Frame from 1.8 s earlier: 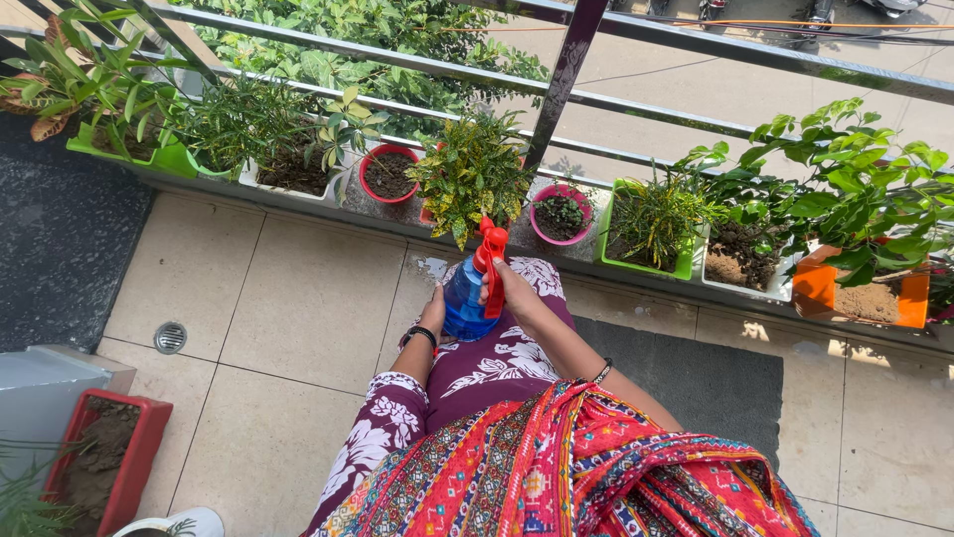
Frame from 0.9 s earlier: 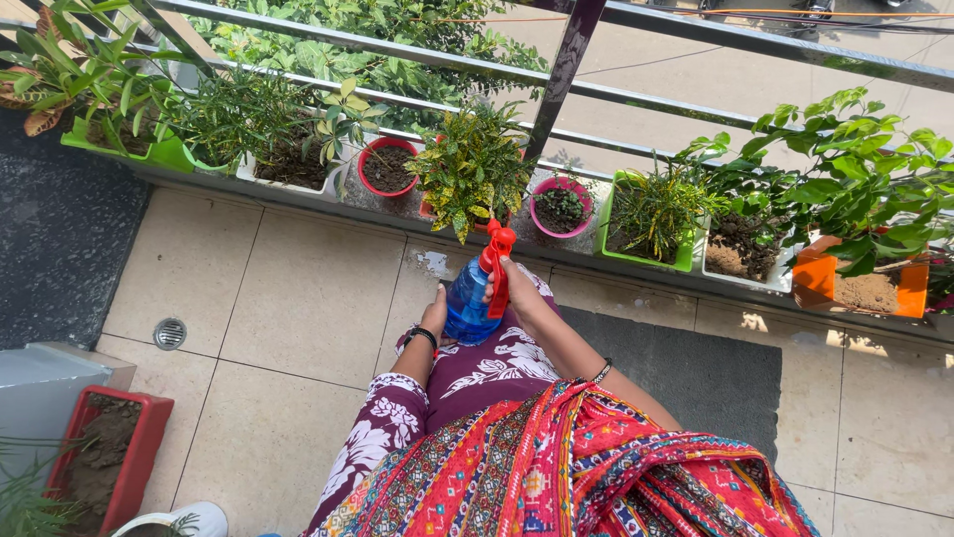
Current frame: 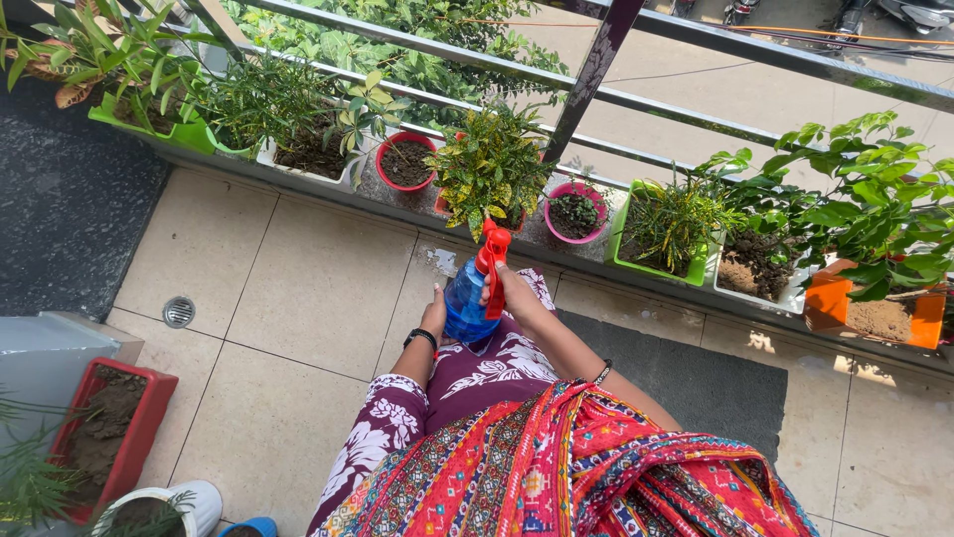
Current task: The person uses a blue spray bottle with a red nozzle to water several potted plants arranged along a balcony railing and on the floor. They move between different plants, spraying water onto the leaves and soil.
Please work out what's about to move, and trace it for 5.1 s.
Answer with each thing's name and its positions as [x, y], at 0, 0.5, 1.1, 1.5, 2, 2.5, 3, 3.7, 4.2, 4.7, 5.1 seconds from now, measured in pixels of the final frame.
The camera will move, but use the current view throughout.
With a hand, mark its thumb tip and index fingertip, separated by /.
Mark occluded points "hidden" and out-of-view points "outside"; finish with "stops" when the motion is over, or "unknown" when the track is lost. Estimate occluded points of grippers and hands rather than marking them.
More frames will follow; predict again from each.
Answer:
blue spray bottle with red nozzle: [474, 292] [483, 293] [487, 292] [478, 286] [485, 279] [419, 242] [404, 234] [389, 216] [385, 211] stops
left hand: [436, 283]/[448, 304] [445, 279]/[452, 301] [453, 280]/[462, 301] [440, 273]/[451, 298] [451, 266]/[460, 288] [389, 233]/[403, 253] [372, 222]/[385, 243] [368, 197]/[368, 221] [365, 192]/[367, 210] stops
right hand: [501, 262]/[488, 283] [514, 258]/[498, 281] [518, 260]/[501, 279] [511, 255]/[493, 275] [516, 247]/[499, 266] [448, 213]/[432, 234] [429, 202]/[412, 222] [416, 196]/[398, 210] [413, 197]/[395, 209] [412, 191]/[392, 203] [409, 187]/[389, 203]

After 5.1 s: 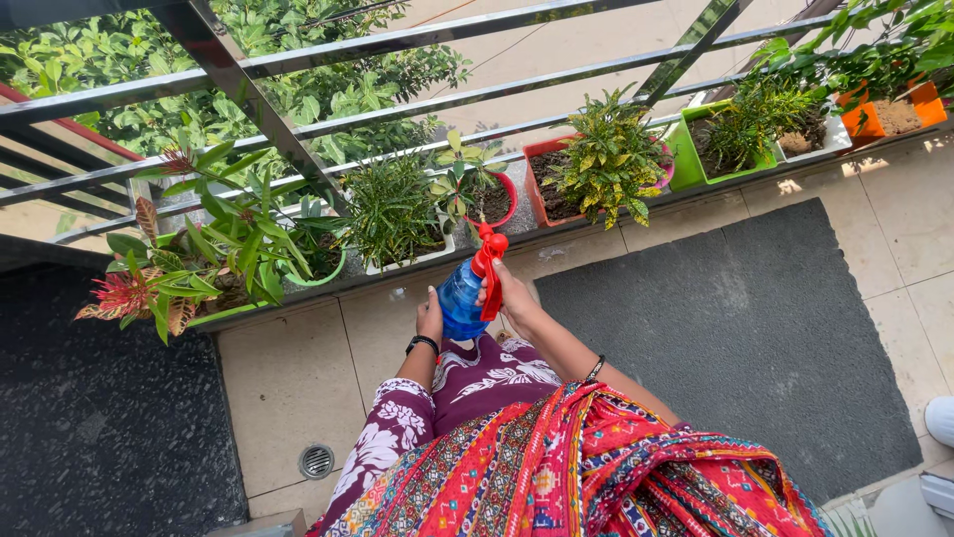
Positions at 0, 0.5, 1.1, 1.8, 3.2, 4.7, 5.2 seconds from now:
blue spray bottle with red nozzle: [468, 291] [460, 289] [484, 248] [486, 250] [440, 282] [415, 324] [423, 322]
left hand: [431, 282]/[434, 299] [418, 283]/[443, 293] [441, 235]/[476, 232] [440, 234]/[476, 224] [397, 275]/[432, 259] [365, 318]/[394, 304] [388, 319]/[414, 312]
right hand: [499, 260]/[484, 285] [489, 261]/[478, 287] [505, 265]/[515, 202] [494, 241]/[488, 199] [442, 285]/[424, 248] [452, 307]/[445, 340] [439, 307]/[430, 330]

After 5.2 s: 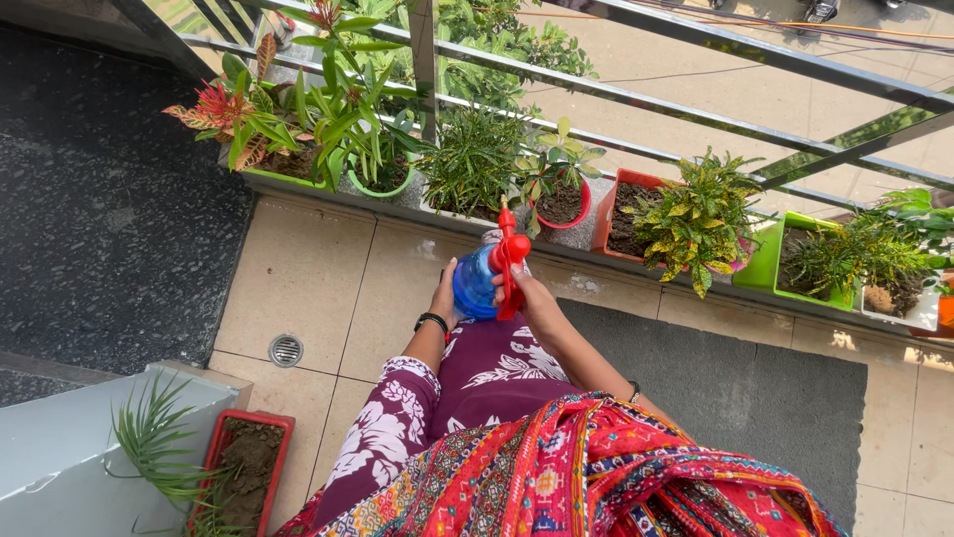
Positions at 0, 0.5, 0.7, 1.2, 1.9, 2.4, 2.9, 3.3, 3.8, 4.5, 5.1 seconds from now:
blue spray bottle with red nozzle: [486, 276] [480, 298] [481, 299] [483, 301] [480, 303] [483, 307] [478, 308] [473, 308] [479, 305] stops
left hand: [452, 259]/[474, 265] [453, 279]/[468, 299] [452, 280]/[469, 298] [453, 284]/[469, 303] [448, 286]/[464, 308] [452, 289]/[464, 310] [446, 292]/[457, 313] [444, 293]/[463, 313] [449, 290]/[462, 310] stops
right hand: [519, 268]/[496, 285] [504, 282]/[487, 297] [507, 280]/[489, 296] [509, 282]/[491, 295] [502, 279]/[486, 294] [508, 280]/[490, 296] [503, 284]/[485, 300] [497, 286]/[481, 301] [507, 280]/[490, 296] stops

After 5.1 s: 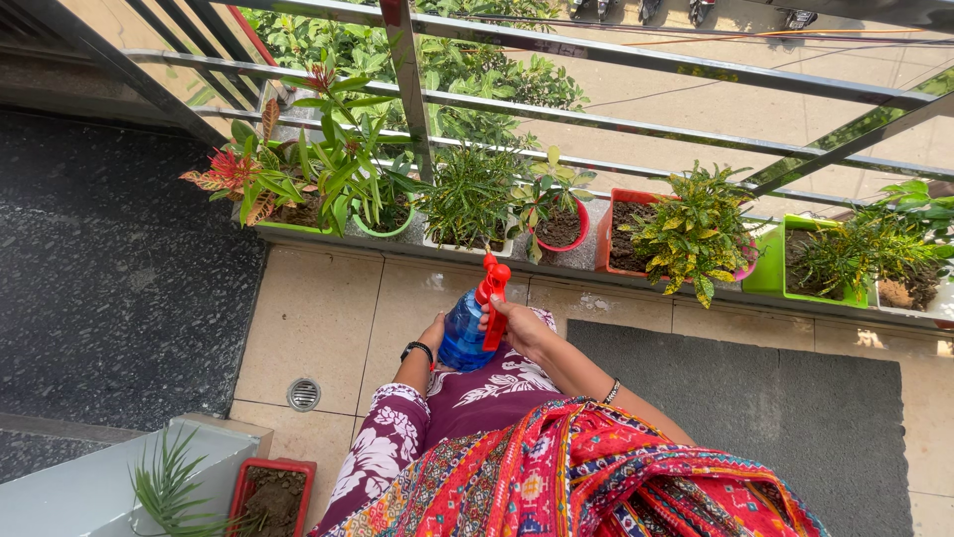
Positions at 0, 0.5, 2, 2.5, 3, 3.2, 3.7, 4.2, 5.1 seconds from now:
blue spray bottle with red nozzle: [473, 322] [469, 323] [422, 287] [410, 267] [408, 275] [408, 286] [415, 305] stops
left hand: [443, 307]/[454, 329] [437, 307]/[449, 327] [395, 277]/[419, 291] [385, 260]/[409, 262] [378, 268]/[406, 273] [380, 279]/[406, 294] [388, 298]/[412, 308] [388, 295]/[408, 307] [382, 301]/[406, 309]
right hand: [495, 295]/[483, 310] [493, 300]/[477, 313] [424, 263]/[417, 280] [410, 244]/[405, 266] [413, 244]/[409, 267] [411, 254]/[407, 275] [421, 269]/[416, 291] [424, 266]/[418, 289] [419, 275]/[409, 297]

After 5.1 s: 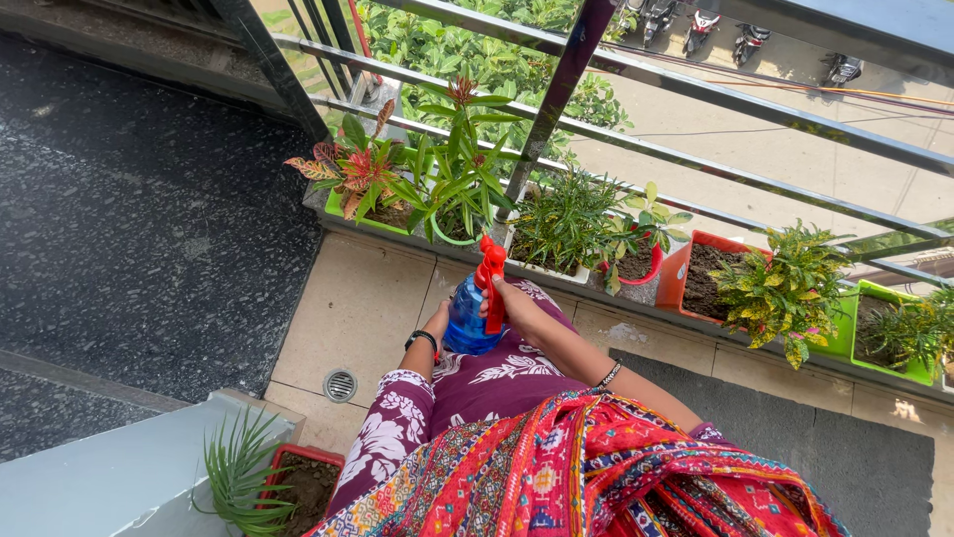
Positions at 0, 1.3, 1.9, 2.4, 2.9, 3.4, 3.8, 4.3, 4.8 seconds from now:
blue spray bottle with red nozzle: [475, 306] [462, 302] [449, 310] [449, 315] [454, 316] [451, 315] [416, 308] [385, 296] [374, 301]
left hand: [449, 296]/[467, 307] [432, 293]/[445, 306] [415, 304]/[430, 316] [416, 307]/[437, 319] [421, 306]/[437, 324] [421, 303]/[434, 320] [377, 303]/[397, 320] [341, 301]/[361, 308] [332, 305]/[346, 313]
right hand: [498, 276]/[483, 296] [477, 277]/[469, 297] [461, 282]/[454, 303] [461, 281]/[454, 303] [473, 281]/[462, 303] [470, 281]/[459, 303] [433, 272]/[421, 295] [397, 253]/[387, 277] [385, 254]/[377, 276]

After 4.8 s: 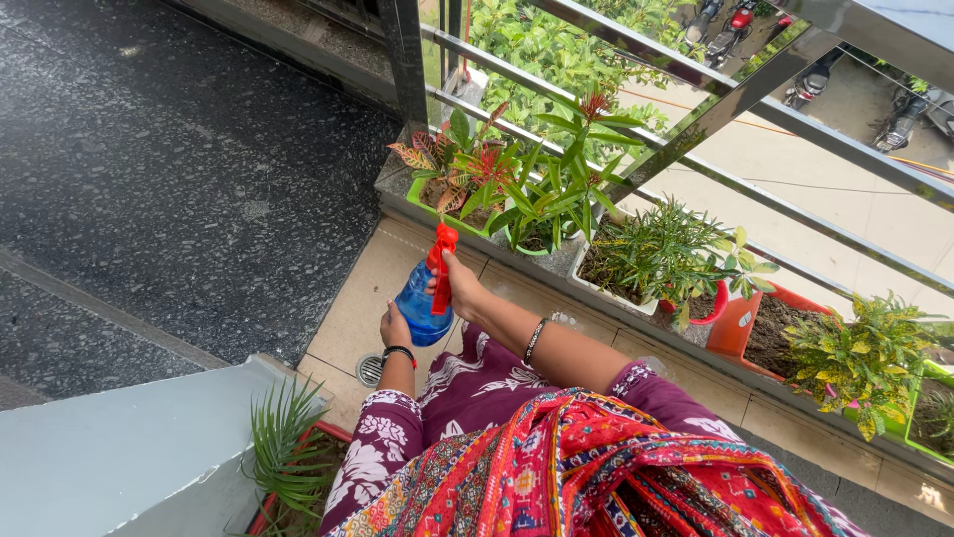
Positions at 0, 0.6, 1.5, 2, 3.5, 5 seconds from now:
blue spray bottle with red nozzle: [428, 295] [448, 294] [466, 288] [471, 288] [466, 315] [471, 308]
left hand: [387, 294]/[396, 302] [413, 285]/[415, 293] [431, 284]/[429, 290] [435, 283]/[431, 289] [428, 310]/[427, 318] [433, 300]/[434, 310]
right hand: [448, 251]/[435, 272] [480, 260]/[464, 277] [501, 258]/[485, 276] [511, 260]/[493, 279] [494, 282]/[482, 304] [498, 287]/[487, 305]

